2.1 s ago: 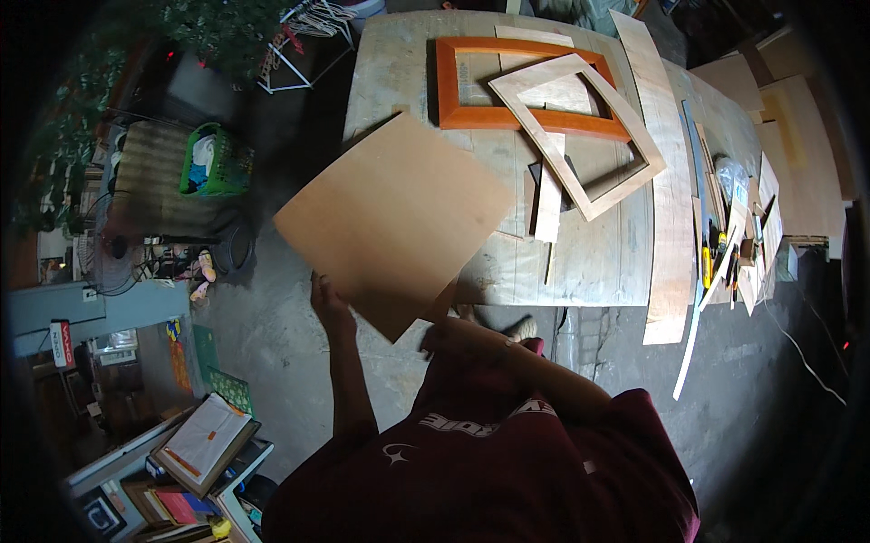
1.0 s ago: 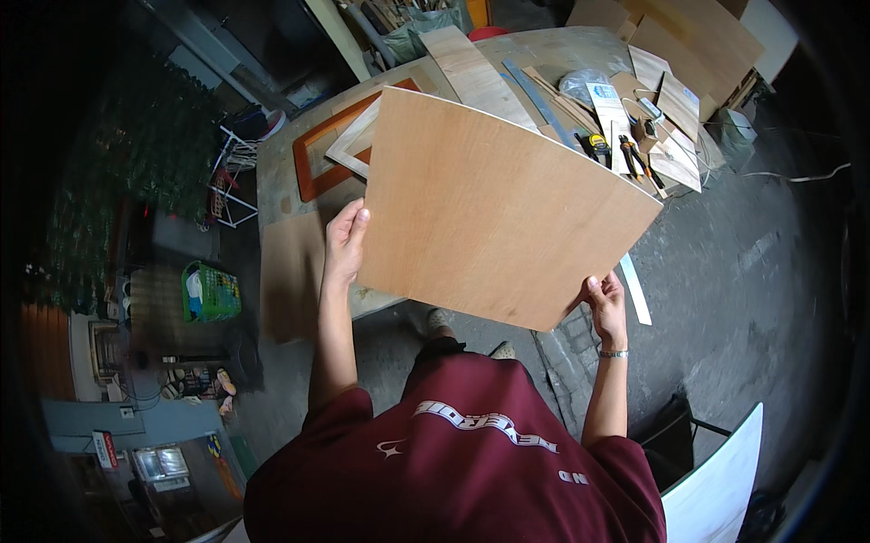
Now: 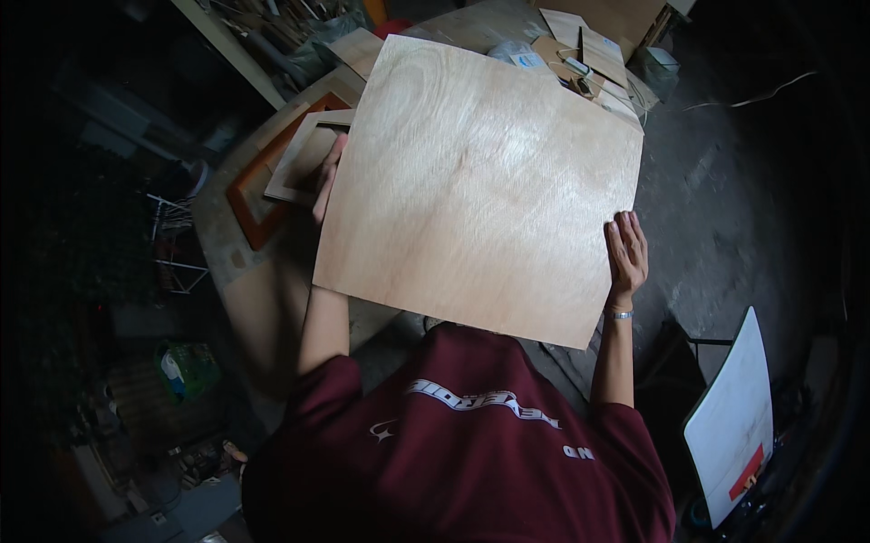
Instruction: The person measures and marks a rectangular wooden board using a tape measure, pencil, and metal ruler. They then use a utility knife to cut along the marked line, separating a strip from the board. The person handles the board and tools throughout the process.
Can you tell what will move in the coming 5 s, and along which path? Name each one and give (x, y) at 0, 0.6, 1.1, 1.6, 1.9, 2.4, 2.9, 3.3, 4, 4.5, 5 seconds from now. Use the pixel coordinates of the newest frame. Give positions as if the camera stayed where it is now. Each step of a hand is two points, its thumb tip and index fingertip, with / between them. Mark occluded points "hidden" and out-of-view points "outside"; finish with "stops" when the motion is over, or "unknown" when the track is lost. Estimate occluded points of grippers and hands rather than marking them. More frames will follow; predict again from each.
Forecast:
rectangular plywood board: (478, 190) (508, 200) (480, 190) (475, 212) (503, 193) (464, 181) (472, 179) (475, 172) (494, 168) (381, 161) (369, 183)
left hand: (334, 162)/(333, 134) (326, 170)/(335, 142) (354, 164)/(347, 152) (331, 183)/(370, 168) (400, 214)/(404, 184) (386, 252)/(385, 223) (388, 258)/(385, 227) (391, 253)/(388, 222) (400, 231)/(401, 205) (471, 184)/(502, 204) (457, 206)/(490, 232)
right hand: (606, 230)/(610, 219) (612, 224)/(605, 214) (602, 230)/(587, 221) (587, 258)/(584, 246) (530, 284)/(522, 272) (609, 239)/(618, 218) (602, 245)/(597, 245) (609, 244)/(602, 242) (620, 241)/(614, 234) (447, 391)/(421, 337) (512, 303)/(506, 271)

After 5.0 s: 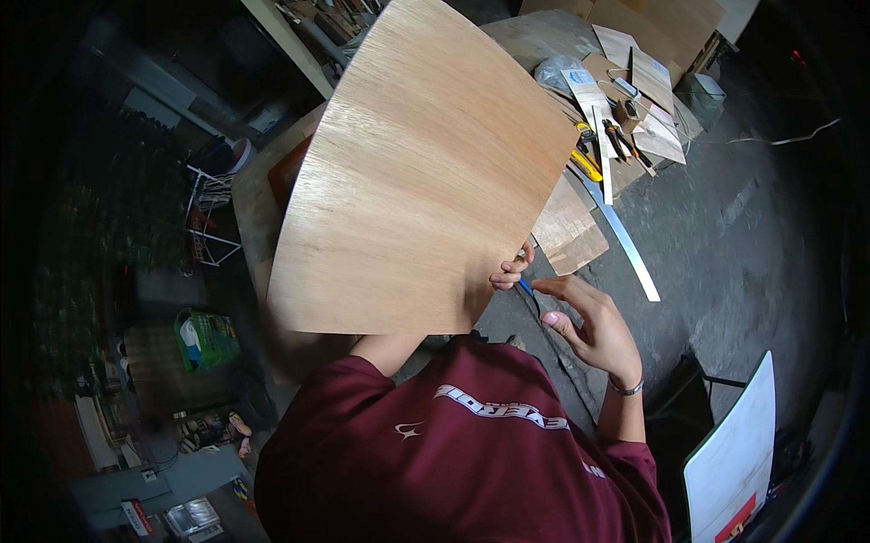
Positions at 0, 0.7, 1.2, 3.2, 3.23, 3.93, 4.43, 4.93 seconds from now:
rectangular plywood board: (415, 183) (394, 200) (512, 226) (505, 233) (503, 232) (509, 240) stops
yellow and black tape measure: (585, 132) (585, 132) (585, 132) (585, 132) (585, 132) (585, 132) (582, 133) (574, 99)
left hand: (499, 217)/(528, 247) (456, 228)/(487, 245) (427, 249)/(433, 256) (448, 255)/(435, 256) (448, 256)/(436, 256) (449, 251)/(438, 257) (583, 154)/(562, 136) (587, 111)/(561, 94)
right hand: (540, 319)/(539, 288) (518, 340)/(512, 292) (615, 261)/(608, 248) (627, 240)/(637, 235) (631, 231)/(640, 225) (586, 173)/(590, 171) (617, 207)/(619, 198) (636, 210)/(637, 207)

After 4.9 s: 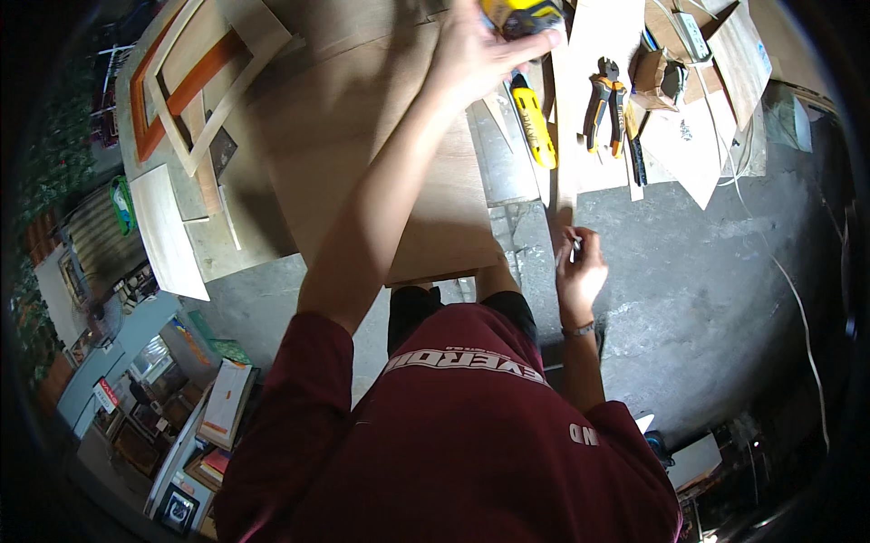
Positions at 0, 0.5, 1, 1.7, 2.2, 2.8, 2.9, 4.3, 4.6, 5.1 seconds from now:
yellow and black tape measure: (523, 14) (409, 243) (421, 63) (450, 57) (451, 59) (455, 60) (454, 60) (320, 117) (356, 197) (383, 204)
orange pencil: (572, 244) (455, 299) (512, 300) (476, 264) (476, 225) (475, 225) (476, 226) (538, 270) (520, 187) (534, 184)
left hand: (557, 47)/outside (408, 270)/(376, 207) (440, 87)/(422, 29) (464, 78)/(448, 30) (460, 83)/(448, 32) (464, 89)/(452, 33) (462, 89)/(451, 32) (360, 129)/(315, 97) (390, 190)/(334, 182) (417, 187)/(355, 188)
right hand: (570, 236)/(574, 234) (416, 277)/(439, 258) (505, 270)/(504, 272) (491, 246)/(492, 229) (481, 202)/(479, 198) (483, 204)/(480, 193) (484, 204)/(481, 193) (523, 242)/(529, 237) (498, 180)/(497, 174) (509, 165)/(502, 159)

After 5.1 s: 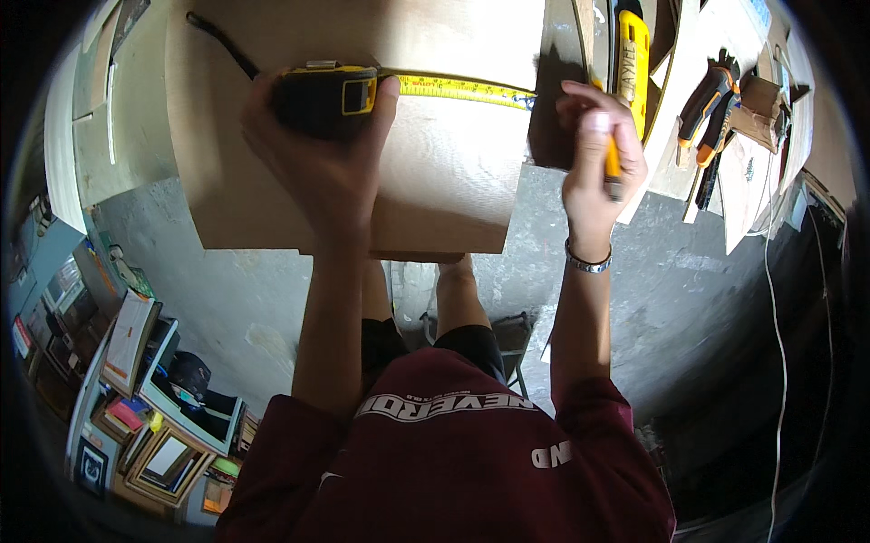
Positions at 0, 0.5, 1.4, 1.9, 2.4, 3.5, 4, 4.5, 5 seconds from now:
yellow and black tape measure: (326, 100) (359, 102) (362, 100) (363, 99) (364, 100) (368, 102) (369, 103) (375, 196) (367, 199)
orange pencil: (610, 152) (583, 130) (578, 129) (595, 135) (595, 165) (590, 162) (603, 162) (595, 230) (569, 216)
left hand: (396, 92)/(284, 72) (430, 94)/(315, 72) (434, 98)/(320, 76) (434, 98)/(318, 74) (433, 100)/(318, 76) (428, 98)/(325, 74) (428, 98)/(326, 73) (430, 185)/(332, 162) (418, 184)/(324, 175)
right hand: (577, 106)/(568, 93) (549, 109)/(552, 97) (544, 110)/(551, 98) (567, 106)/(568, 83) (564, 133)/(558, 136) (561, 130)/(552, 132) (589, 138)/(579, 129) (574, 205)/(576, 189) (533, 194)/(548, 179)

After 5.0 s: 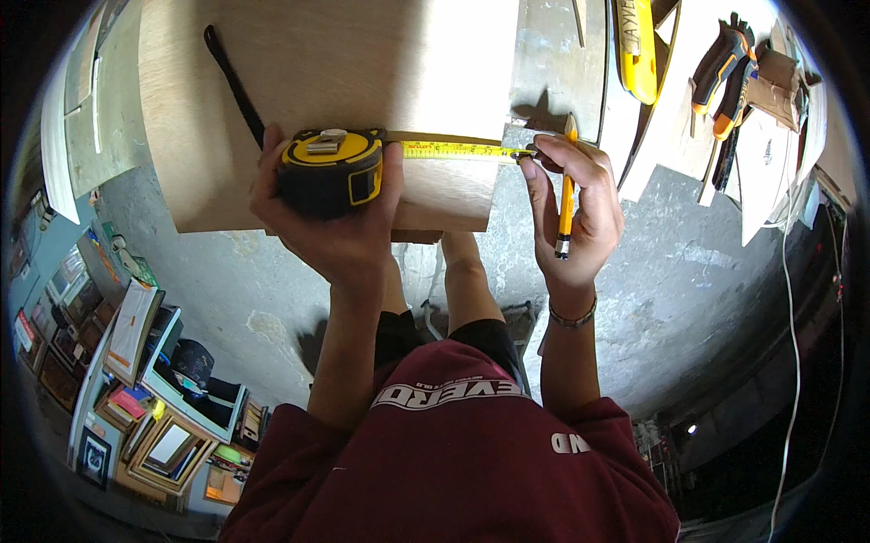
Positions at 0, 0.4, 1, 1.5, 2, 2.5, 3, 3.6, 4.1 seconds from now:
orange pencil: (567, 190) (561, 191) (562, 190) (562, 191) (551, 228) (552, 222) stops
right hand: (525, 165)/(541, 145) (519, 165)/(537, 146) (521, 164)/(536, 146) (522, 162)/(536, 146) (524, 203)/(521, 197) (522, 192)/(519, 193) stops

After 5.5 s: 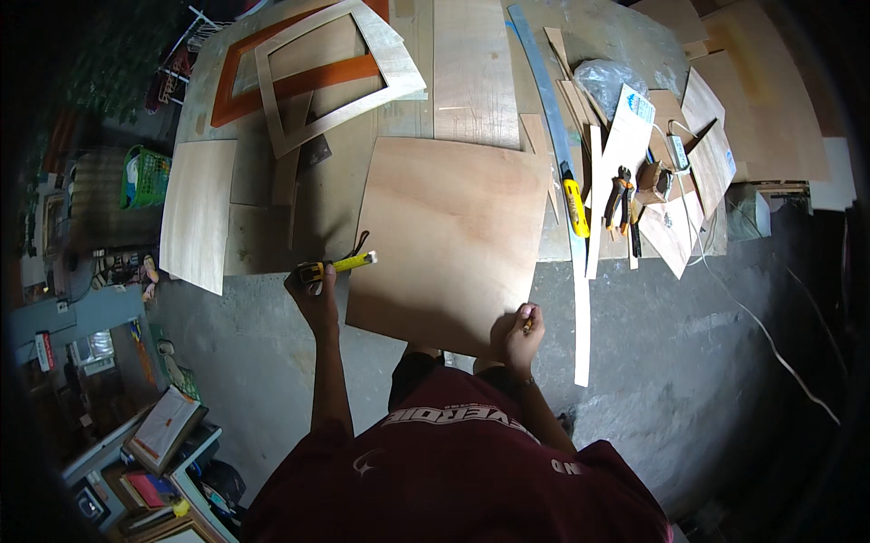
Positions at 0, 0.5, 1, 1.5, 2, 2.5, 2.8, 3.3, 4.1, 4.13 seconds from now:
rectangular plywood board: (449, 242) (466, 246) (421, 239) (463, 231) (455, 223) stops
yellow and black tape measure: (311, 276) (317, 204) (329, 291) (381, 160) (371, 251) (322, 307) (314, 296) (307, 299) stops
orange pencil: (527, 323) (524, 346) (539, 229) (533, 357) (471, 343) (491, 324) (565, 322) (514, 345) (424, 330) (424, 329)
left hand: (328, 267)/(305, 266) (334, 210)/(307, 201) (339, 283)/(334, 282) (396, 170)/(375, 155) (399, 263)/(369, 232) (347, 305)/(309, 295) (336, 295)/(296, 285) stops
right hand: (525, 304)/(516, 310) (524, 327)/(513, 332) (530, 234)/(541, 228) (518, 333)/(517, 339) (448, 327)/(447, 330) (472, 322)/(472, 313) (552, 309)/(558, 303) (505, 321)/(511, 298) (412, 314)/(406, 315) (410, 315)/(406, 315)

